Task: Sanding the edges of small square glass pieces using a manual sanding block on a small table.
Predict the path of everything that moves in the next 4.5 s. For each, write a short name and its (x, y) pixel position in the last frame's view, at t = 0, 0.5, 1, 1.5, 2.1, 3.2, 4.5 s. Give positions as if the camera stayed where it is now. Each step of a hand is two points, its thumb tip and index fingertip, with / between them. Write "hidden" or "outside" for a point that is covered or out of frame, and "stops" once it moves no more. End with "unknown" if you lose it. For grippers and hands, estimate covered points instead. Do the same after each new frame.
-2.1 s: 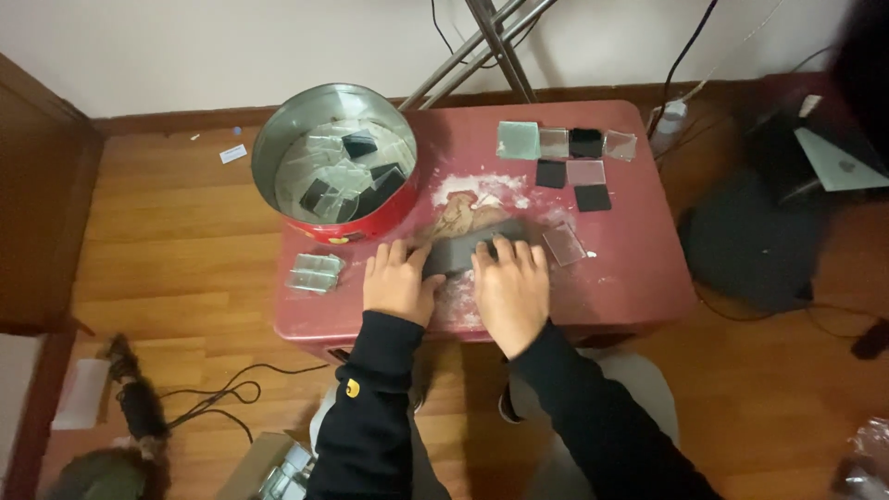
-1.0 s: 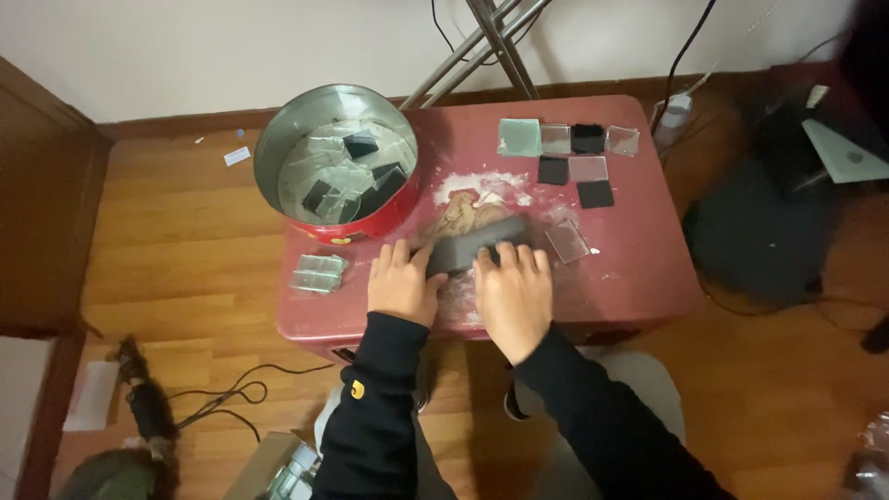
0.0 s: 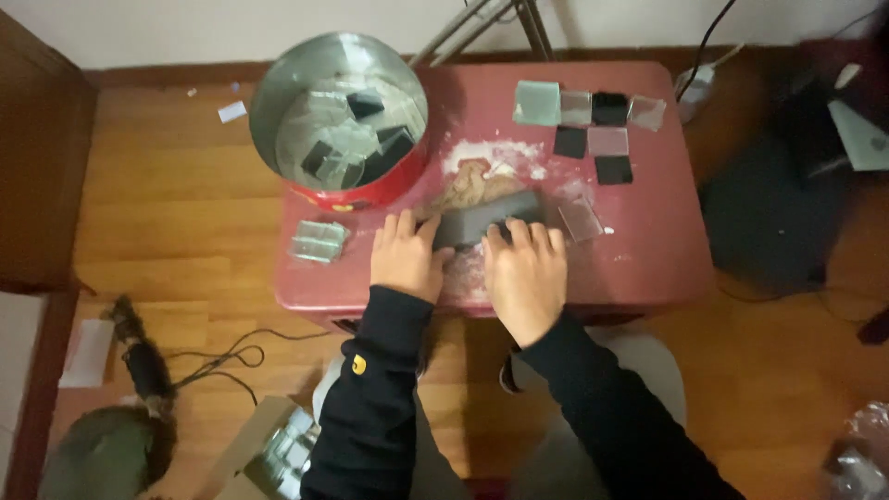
small square glass piece: (501, 231) (500, 229) (505, 220) (504, 226) (503, 225) (514, 215) (513, 213)
right hand: (484, 238)/(490, 228) (487, 243)/(492, 232) (488, 230)/(494, 220) (490, 238)/(494, 227) (493, 240)/(493, 229) (508, 253)/(502, 219) (511, 251)/(505, 226)

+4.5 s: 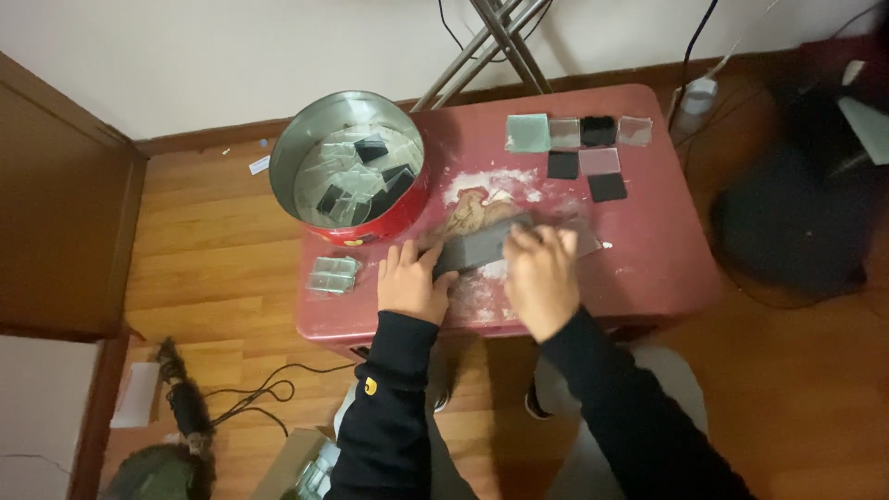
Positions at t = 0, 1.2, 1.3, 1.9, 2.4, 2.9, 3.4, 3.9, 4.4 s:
small square glass piece: (514, 235) (506, 240) (505, 237) (489, 251) (494, 244) (492, 242) (484, 242) (479, 246) (476, 248)
right hand: (516, 271)/(507, 248) (508, 275)/(500, 252) (506, 266)/(496, 246) (497, 283)/(481, 261) (500, 275)/(488, 255) (490, 265)/(485, 252) (482, 268)/(478, 252) (481, 278)/(473, 254) (482, 280)/(469, 256)

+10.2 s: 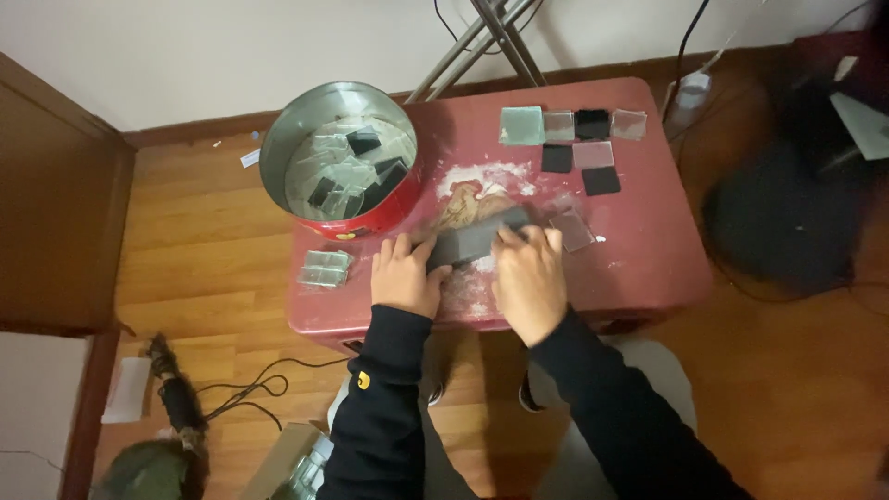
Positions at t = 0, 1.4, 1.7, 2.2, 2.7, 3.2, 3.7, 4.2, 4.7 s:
right hand: (504, 277)/(495, 249) (500, 273)/(494, 247) (500, 269)/(491, 242) (499, 272)/(491, 246) (499, 275)/(489, 250) (502, 275)/(491, 252) (500, 274)/(489, 251) (496, 259)/(488, 247) (494, 235)/(504, 213)

